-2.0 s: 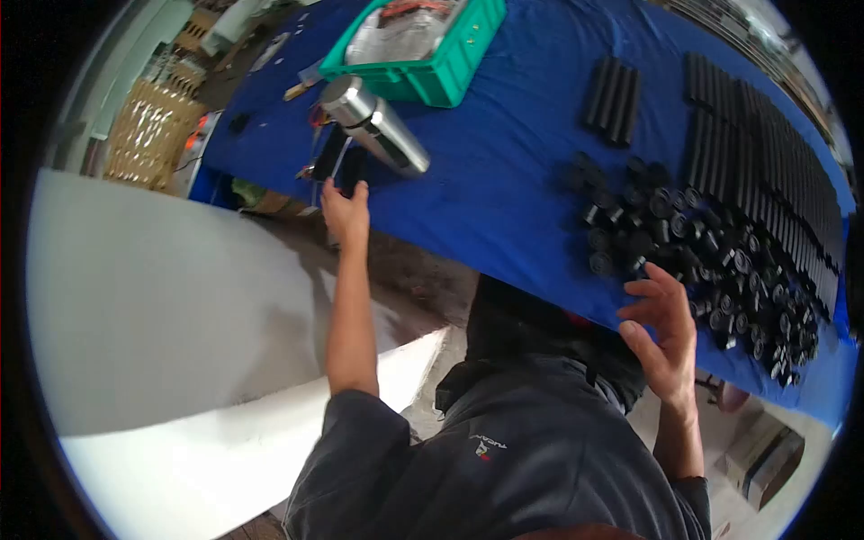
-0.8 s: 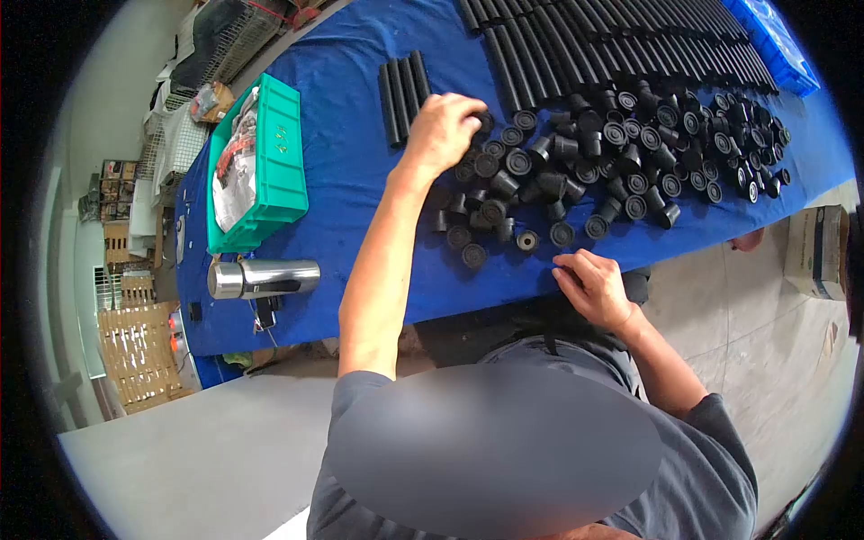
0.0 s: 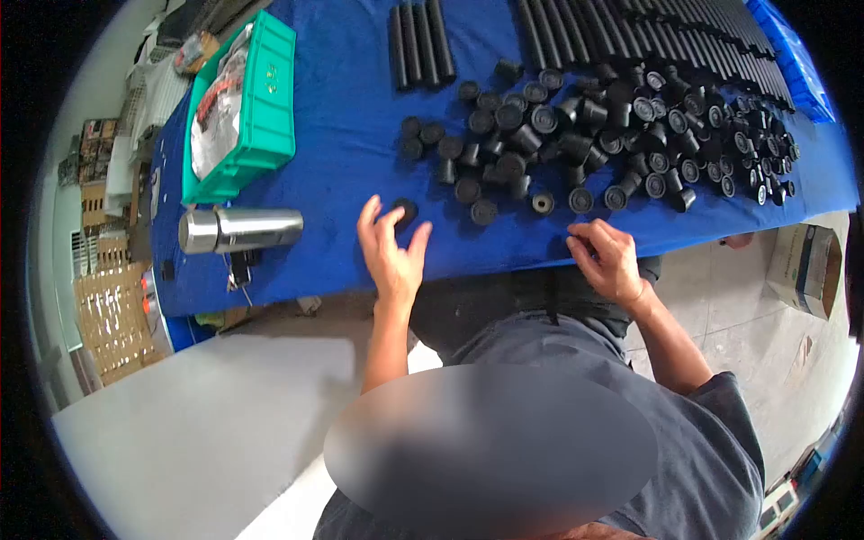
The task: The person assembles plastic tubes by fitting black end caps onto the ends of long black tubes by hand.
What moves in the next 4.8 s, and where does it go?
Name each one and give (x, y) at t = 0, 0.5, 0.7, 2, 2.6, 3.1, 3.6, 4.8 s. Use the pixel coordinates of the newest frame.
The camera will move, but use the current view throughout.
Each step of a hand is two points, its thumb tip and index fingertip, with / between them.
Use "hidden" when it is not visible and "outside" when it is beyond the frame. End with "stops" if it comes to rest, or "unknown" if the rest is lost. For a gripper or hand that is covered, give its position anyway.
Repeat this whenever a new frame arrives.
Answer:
long black tube: (398, 47) (398, 47) (398, 47) (398, 47) (398, 47) (398, 47) (398, 47) (320, 102)
left hand: (422, 224)/(400, 210) (532, 176)/(524, 147) (532, 196)/(533, 157) (536, 226)/(539, 196) (549, 221)/(551, 193) (567, 202)/(562, 178) (419, 192)/(411, 180) (358, 137)/(340, 154)
right hand: (573, 241)/(574, 232) (580, 237)/(588, 220) (586, 224)/(589, 186) (596, 167)/(598, 134) (605, 166)/(620, 129) (576, 135)/(580, 97) (554, 243)/(551, 228) (545, 241)/(545, 232)

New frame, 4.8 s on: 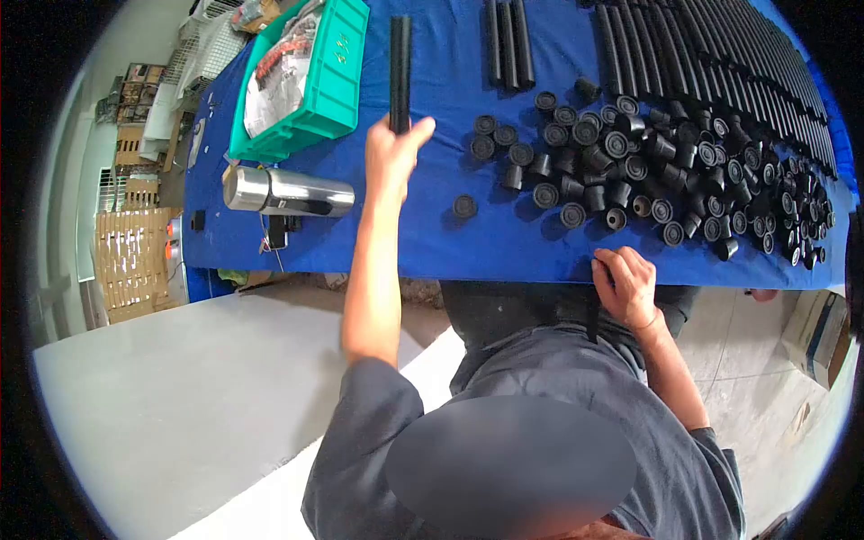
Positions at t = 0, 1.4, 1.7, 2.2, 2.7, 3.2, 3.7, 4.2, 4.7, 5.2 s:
black plastic end cap: (464, 207) (624, 248) (625, 240) stops
long black tube: (400, 81) (483, 243) (482, 252) (494, 252) (536, 242) (552, 280) (540, 309) (511, 271) (515, 269) (527, 272)
left hand: (432, 125)/(412, 137) (497, 257)/(530, 252) (484, 250)/(527, 278) (500, 251)/(536, 279) (510, 246)/(511, 212) (526, 305)/(536, 272) (512, 319)/(526, 297) (462, 253)/(481, 239) (471, 268)/(498, 257) (481, 278)/(513, 259)
right hand: (598, 263)/(600, 255) (612, 258)/(634, 251) (617, 256)/(646, 228) (524, 299)/(522, 242) (541, 279)/(542, 228) (562, 305)/(554, 259) (549, 327)/(539, 285) (539, 321)/(535, 268) (541, 300)/(531, 254) (541, 294)/(541, 257)

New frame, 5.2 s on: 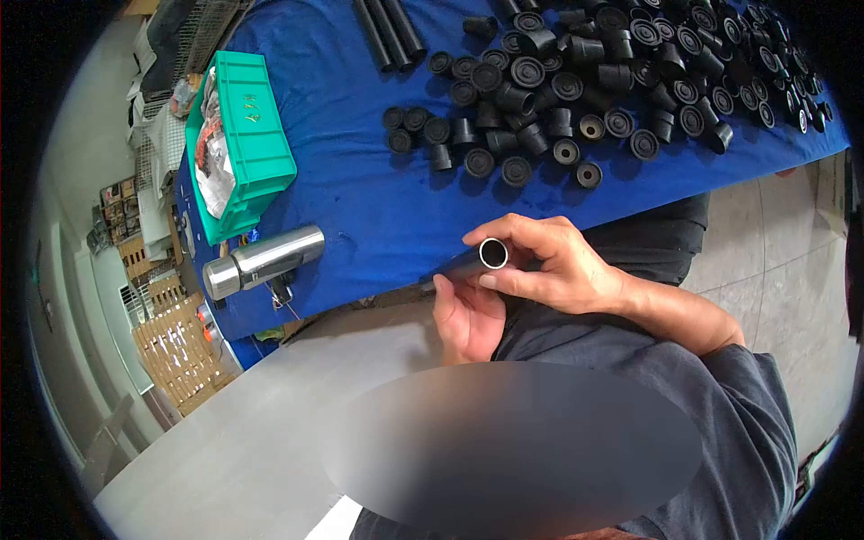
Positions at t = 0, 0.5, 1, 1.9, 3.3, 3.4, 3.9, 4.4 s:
black plastic end cap: (587, 174) (587, 174) (590, 189) (538, 251) (557, 232) stops
long black tube: (464, 266) (441, 264) (422, 264) (431, 266) (458, 235) (457, 235) (463, 231) (461, 226)
left hand: (434, 281)/(464, 247) (426, 278)/(439, 244) (400, 274)/(418, 246) (474, 267)/(453, 237) (464, 244)/(456, 216) (465, 243)/(458, 216) (461, 238)/(457, 213) (448, 232)/(449, 202)
right hand: (487, 285)/(476, 243) (529, 266)/(546, 208) (581, 209)/(593, 177) (529, 276)/(521, 232) (532, 251)/(536, 216) (534, 248)/(536, 214) (537, 258)/(547, 226) (535, 246)/(539, 209)

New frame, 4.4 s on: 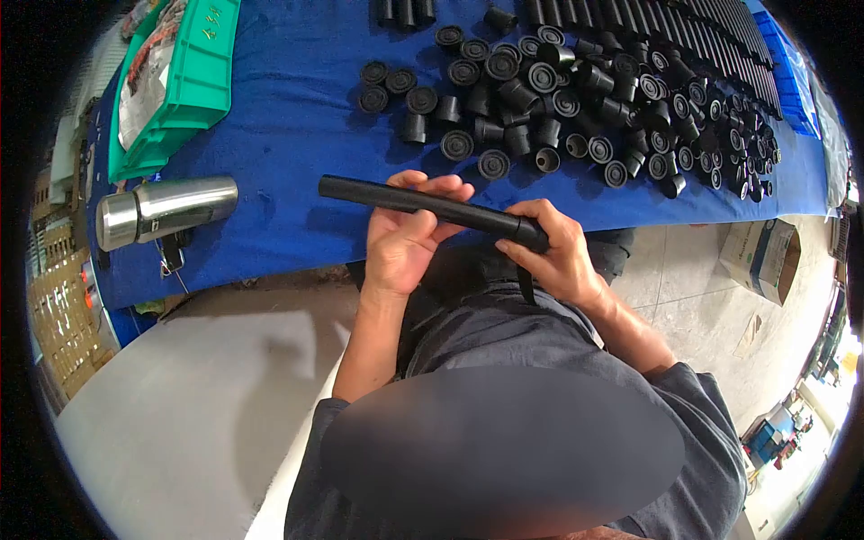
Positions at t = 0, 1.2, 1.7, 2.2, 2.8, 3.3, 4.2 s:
black plastic end cap: (533, 235) (548, 221) (571, 229) (554, 243) (551, 227) (538, 223) (531, 225)
long black tube: (428, 207) (443, 193) (454, 198) (450, 211) (444, 199) (440, 194) (435, 194)
left hand: (419, 210)/(422, 178) (430, 217)/(447, 196) (315, 292)/(300, 297) (416, 214)/(431, 175) (424, 204)/(433, 174) (423, 197)/(422, 168) (423, 203)/(424, 172)
right hand: (500, 243)/(513, 207) (520, 224)/(520, 208) (542, 229)/(537, 216) (519, 252)/(531, 214) (515, 241)/(528, 206) (508, 236)/(515, 201) (500, 242)/(511, 203)

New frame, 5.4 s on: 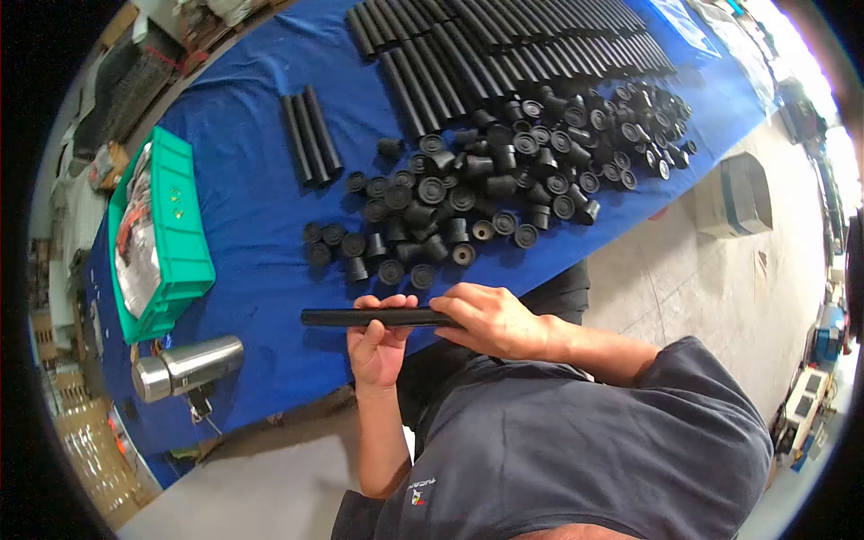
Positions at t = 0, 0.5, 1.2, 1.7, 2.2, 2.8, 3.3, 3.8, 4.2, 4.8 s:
black plastic end cap: (450, 317) (436, 331) (451, 330) (460, 335) (457, 324) stops

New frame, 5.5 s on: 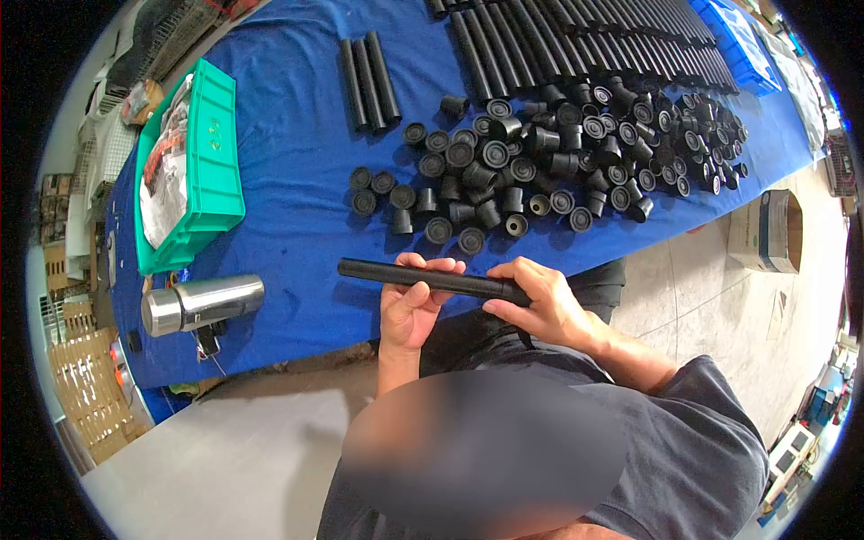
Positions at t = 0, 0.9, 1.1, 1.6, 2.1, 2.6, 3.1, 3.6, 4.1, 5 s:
black plastic end cap: (517, 292) (526, 285) (528, 293) (366, 99) (250, 60) (238, 66) stops
long black tube: (431, 279) (434, 302) (439, 306) (325, 173) (250, 86) (239, 86) (237, 101) stops
black plastic end cap: (454, 107) (454, 107) (454, 107) (454, 107) (454, 107) (454, 107) (454, 107) (457, 101) (291, 75) hidden
long black tube: (352, 85) (352, 85) (352, 85) (352, 85) (352, 85) (352, 85) (352, 85) (352, 85) (352, 85) (330, 89)
left hand: (422, 287)/(422, 260) (427, 325)/(423, 287) (426, 326)/(431, 296) (331, 218)/(309, 198) (257, 97)/(246, 106) (243, 99)/(239, 103) (330, 79)/(322, 63) (465, 96)/(440, 78) (263, 68)/(292, 56) (343, 96)/(324, 104)
right hand: (490, 309)/(494, 275) (503, 305)/(499, 280) (504, 313)/(498, 286) (526, 304)/(532, 279) (527, 278)/(533, 274) stops

